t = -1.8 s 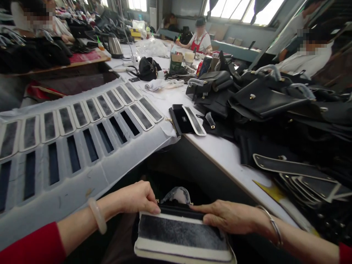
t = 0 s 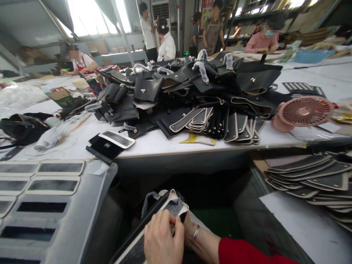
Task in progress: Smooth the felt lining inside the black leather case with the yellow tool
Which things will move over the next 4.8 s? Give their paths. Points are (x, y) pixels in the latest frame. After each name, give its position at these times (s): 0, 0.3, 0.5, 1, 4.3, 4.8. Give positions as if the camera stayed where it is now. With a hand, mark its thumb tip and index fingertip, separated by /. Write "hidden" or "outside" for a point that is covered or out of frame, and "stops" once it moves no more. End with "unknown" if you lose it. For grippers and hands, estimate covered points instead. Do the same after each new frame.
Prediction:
black leather case with felt lining: (147, 235) (143, 242) (144, 243) (143, 246) (156, 237) (160, 230)
left hand: (173, 218)/(174, 229) (173, 218)/(175, 228) (173, 218)/(175, 228) (171, 229)/(171, 228) (154, 252)/(153, 211) (181, 227)/(185, 196)

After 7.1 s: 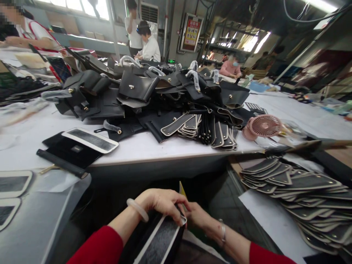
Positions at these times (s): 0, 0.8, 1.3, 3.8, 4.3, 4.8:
black leather case with felt lining: (158, 242) (163, 236) (163, 235) (162, 245) (162, 239) (164, 241)
yellow scraper tool: (183, 194) (195, 231) (190, 230) hidden (157, 191) (162, 192)
left hand: (182, 232)/(193, 215) (185, 224)/(189, 198) (183, 223)/(188, 195) (171, 205)/(175, 202) (170, 204)/(177, 208) (169, 205)/(176, 209)
right hand: (177, 213)/(179, 215) (193, 223)/(208, 240) (189, 223)/(201, 246) unknown

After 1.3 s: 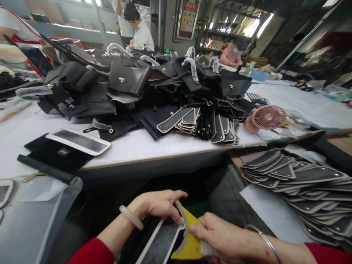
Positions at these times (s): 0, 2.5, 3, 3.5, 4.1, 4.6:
black leather case with felt lining: (161, 242) (158, 257) (159, 250) (161, 252) (158, 250) (161, 247)
yellow scraper tool: (190, 236) hidden (155, 191) (159, 193) (177, 201) (175, 200)
left hand: (181, 229)/(187, 196) (168, 212)/(173, 205) (167, 211)/(175, 212) (166, 211)/(174, 214) (161, 212)/(146, 189) (163, 210)/(164, 194)

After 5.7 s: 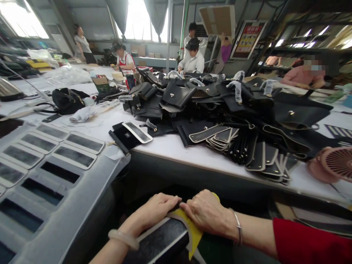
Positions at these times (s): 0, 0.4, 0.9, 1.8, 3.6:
black leather case with felt lining: (162, 241) (161, 238) (158, 240) (159, 243) (166, 230)
yellow scraper tool: (192, 226) (197, 213) (191, 205) (129, 238) (124, 253)
left hand: (179, 199)/(183, 210) (180, 207)/(182, 216) (145, 209)/(150, 208) outside/(108, 252) outside/(104, 252)
right hand: (182, 204)/(194, 214) (192, 191)/(199, 207) (183, 189)/(189, 198) (113, 223)/(133, 222) (99, 252)/(125, 234)

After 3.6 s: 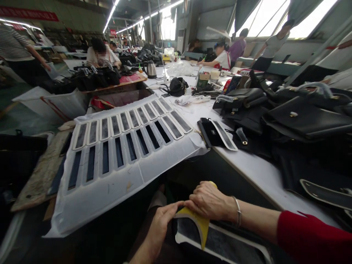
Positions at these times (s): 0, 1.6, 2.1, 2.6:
yellow scraper tool: (199, 221) hidden hidden (182, 250)

